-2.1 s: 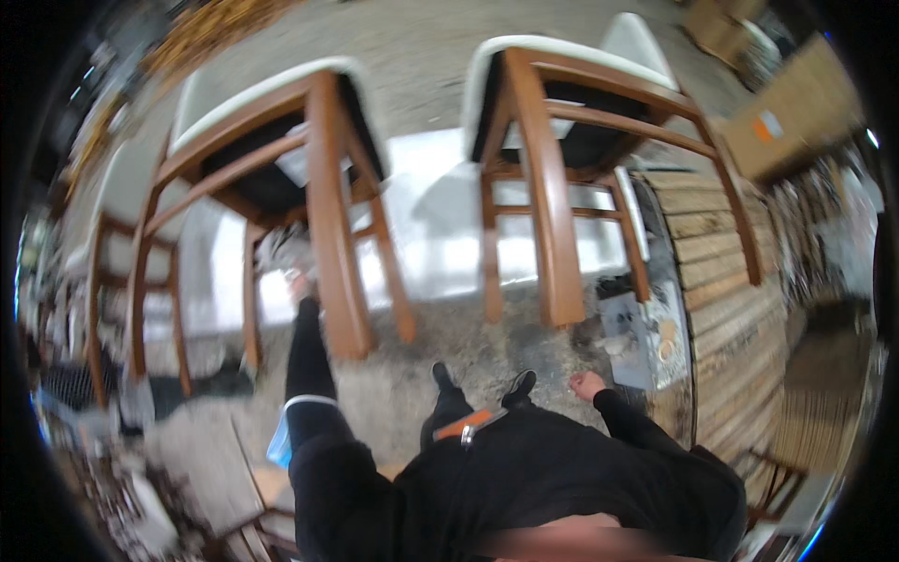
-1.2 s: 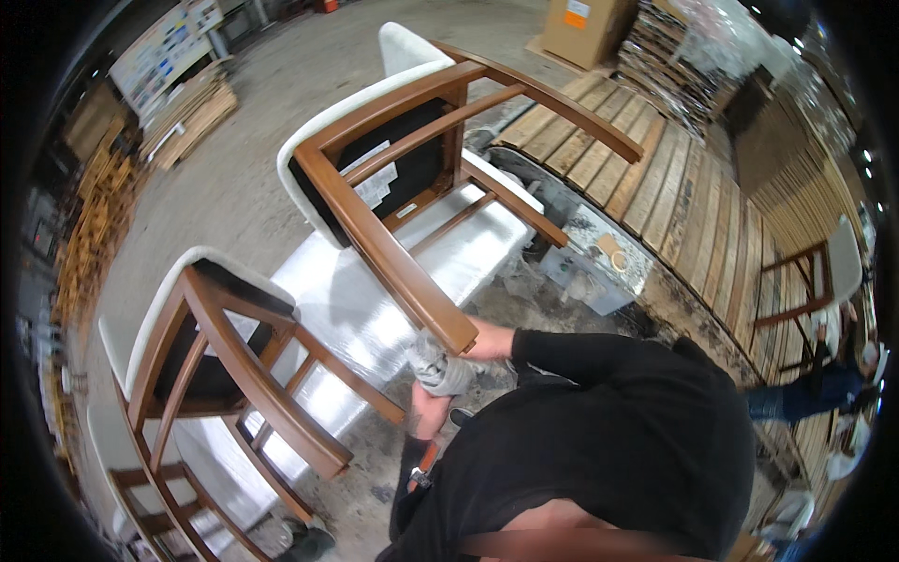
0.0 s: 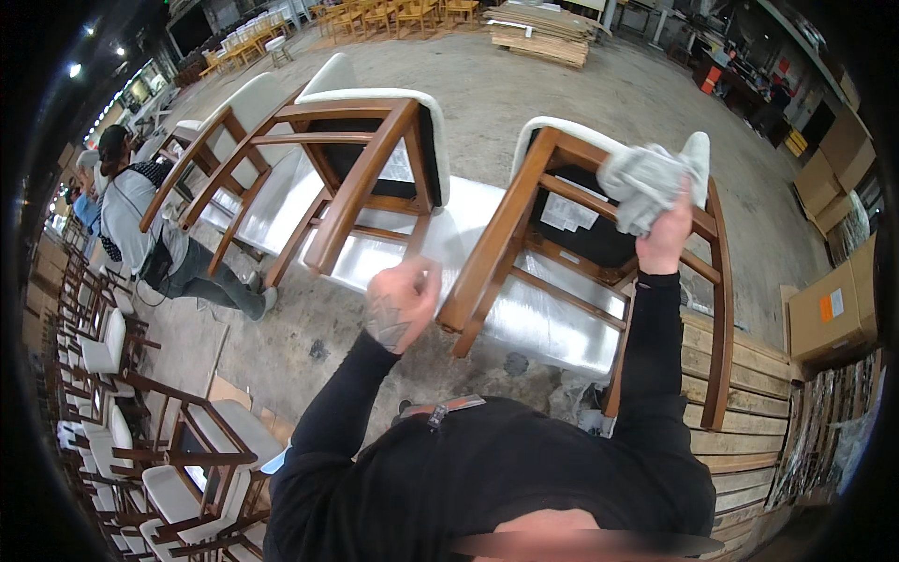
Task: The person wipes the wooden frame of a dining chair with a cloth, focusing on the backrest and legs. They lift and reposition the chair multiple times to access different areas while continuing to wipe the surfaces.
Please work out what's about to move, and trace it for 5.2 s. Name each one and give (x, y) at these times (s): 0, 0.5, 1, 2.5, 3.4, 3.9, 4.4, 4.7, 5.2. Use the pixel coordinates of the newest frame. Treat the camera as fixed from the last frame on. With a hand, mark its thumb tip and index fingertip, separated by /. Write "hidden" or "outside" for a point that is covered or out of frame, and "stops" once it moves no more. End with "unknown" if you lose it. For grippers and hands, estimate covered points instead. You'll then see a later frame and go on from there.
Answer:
light grey wiping cloth: (643, 185) (348, 204) (416, 99) (382, 118) (361, 106) (324, 116) (314, 136) (320, 121) (315, 138)
left hand: (428, 269)/(426, 267) (354, 273)/(345, 248) (344, 276)/(348, 229) (208, 207)/(212, 179) stops
right hand: (682, 175)/(663, 156) (340, 246)/(350, 194) (397, 110)/(411, 90) (377, 120)/(395, 121) (343, 111)/(348, 111) (310, 122)/(317, 124) (309, 141)/(316, 138) (289, 130)/(295, 125) (296, 141)/(303, 138)

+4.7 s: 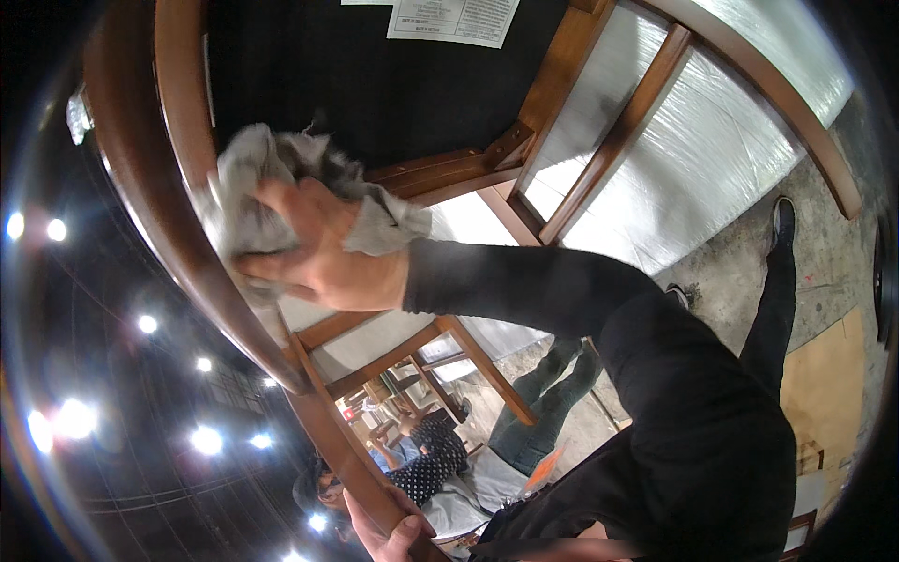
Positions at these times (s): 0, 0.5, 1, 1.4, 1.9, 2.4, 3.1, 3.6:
light grey wiping cloth: (274, 190) (330, 207) (481, 163) (396, 180) (431, 168) outside outside outside
left hand: (412, 515)/(372, 484) (416, 513)/(363, 470) (416, 511)/(367, 473) (418, 512)/(361, 469) (416, 506)/(362, 465) (420, 505)/(366, 463) (431, 506)/(368, 466) (434, 515)/(373, 469)
right hand: (283, 283)/(269, 268) (326, 260)/(321, 242) (453, 208)/(456, 193) (400, 231)/(399, 202) (432, 214)/(424, 189) outside outside outside

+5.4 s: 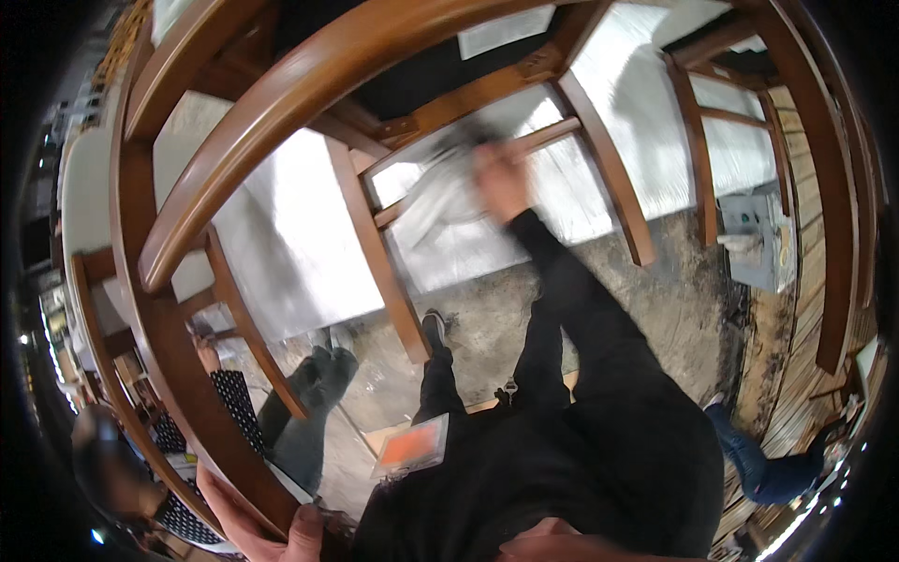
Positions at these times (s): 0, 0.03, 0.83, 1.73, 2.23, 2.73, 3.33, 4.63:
light grey wiping cloth: (447, 185) (471, 163) (373, 193) (351, 214) (341, 124) (399, 257) (408, 316) (561, 96)
left hand: (309, 505)/(205, 443) (313, 507)/(209, 443) (317, 514)/(217, 435) (302, 505)/(216, 409) (292, 503)/(203, 416) (290, 499)/(203, 410) (288, 488)/(194, 413) (259, 467)/(186, 400)
right hand: (465, 172)/(472, 162) (503, 150)/(510, 141) (305, 141)/(306, 135) (334, 245)/(326, 190) (320, 149)/(311, 132) (381, 303)/(383, 288) (394, 356)/(392, 344) (551, 107)/(584, 78)

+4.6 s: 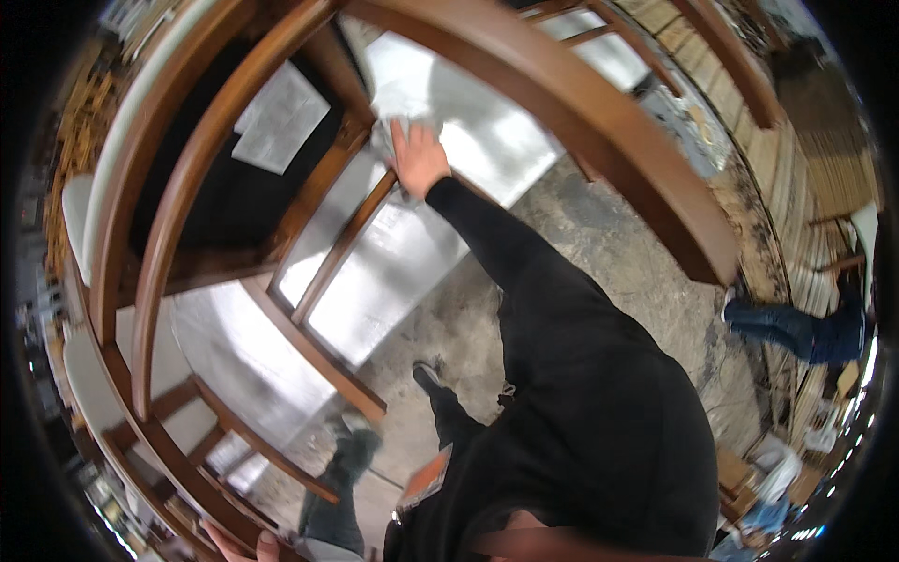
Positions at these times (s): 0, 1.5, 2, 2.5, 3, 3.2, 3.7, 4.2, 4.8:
light grey wiping cloth: (403, 136) outside (488, 113) (309, 20) (124, 264) (201, 254) (419, 252) hidden hidden
wooden chair with white upholstery: (604, 28) (604, 28) (604, 28) (604, 28) (604, 28) (604, 28) (604, 28) outside outside
left hand: (264, 532)/(208, 503) (228, 484)/(213, 464) (242, 491)/(224, 472) (228, 483)/(226, 506) (229, 473)/(220, 492) (224, 472)/(211, 483) (181, 518)/(184, 509) outside outside
right hand: (387, 158)/(399, 116) (640, 16)/outside (614, 211)/(586, 137) (332, 28)/outside unknown

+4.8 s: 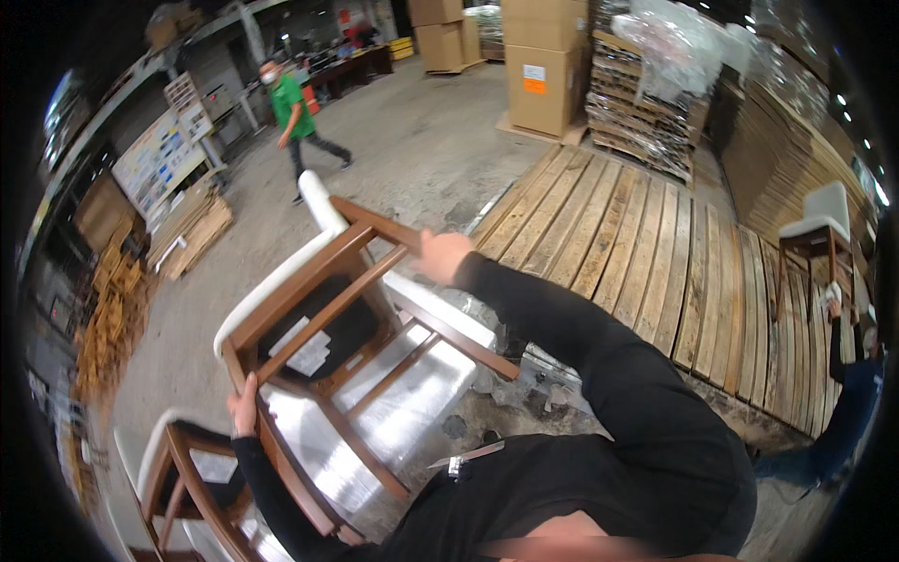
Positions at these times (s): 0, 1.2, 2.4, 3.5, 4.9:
right hand: (409, 266)/(431, 238) (421, 279)/(428, 247) (418, 276)/(427, 246) (414, 278)/(419, 241) (407, 272)/(412, 239)

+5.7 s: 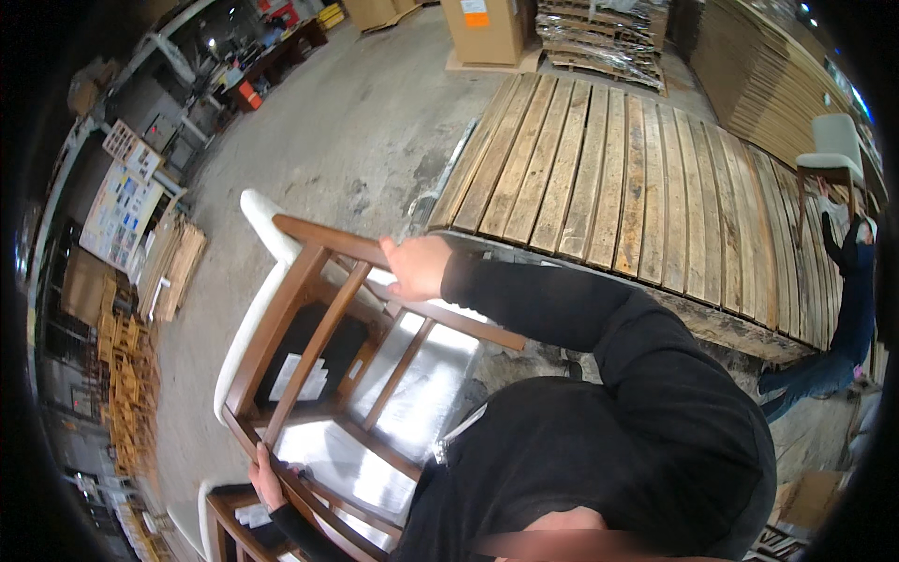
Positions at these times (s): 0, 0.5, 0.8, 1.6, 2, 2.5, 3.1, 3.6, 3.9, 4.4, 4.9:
wooden chair with white upholstery: (317, 351) (310, 353) (308, 350) (326, 330) (317, 336) (307, 354) (303, 346) (338, 342) (432, 252) (573, 57) (589, 95)
left hand: (256, 441)/(268, 455) (250, 440)/(263, 452) (248, 438)/(260, 451) (267, 410)/(272, 415) (267, 427)/(269, 428) (247, 424)/(268, 427) (241, 407)/(255, 406) (265, 443)/(283, 441) (283, 376)/(290, 376) (436, 62)/(441, 73) (484, 103)/(494, 106)
right hand: (394, 288)/(392, 244) (392, 279)/(392, 232) (388, 277)/(387, 230) (377, 287)/(369, 243) (377, 286)/(368, 245) (341, 288)/(368, 255) (305, 254)/(331, 257) (350, 261)/(382, 264) (480, 178)/(490, 196) (640, 59)/(646, 63) (639, 129)/(651, 125)

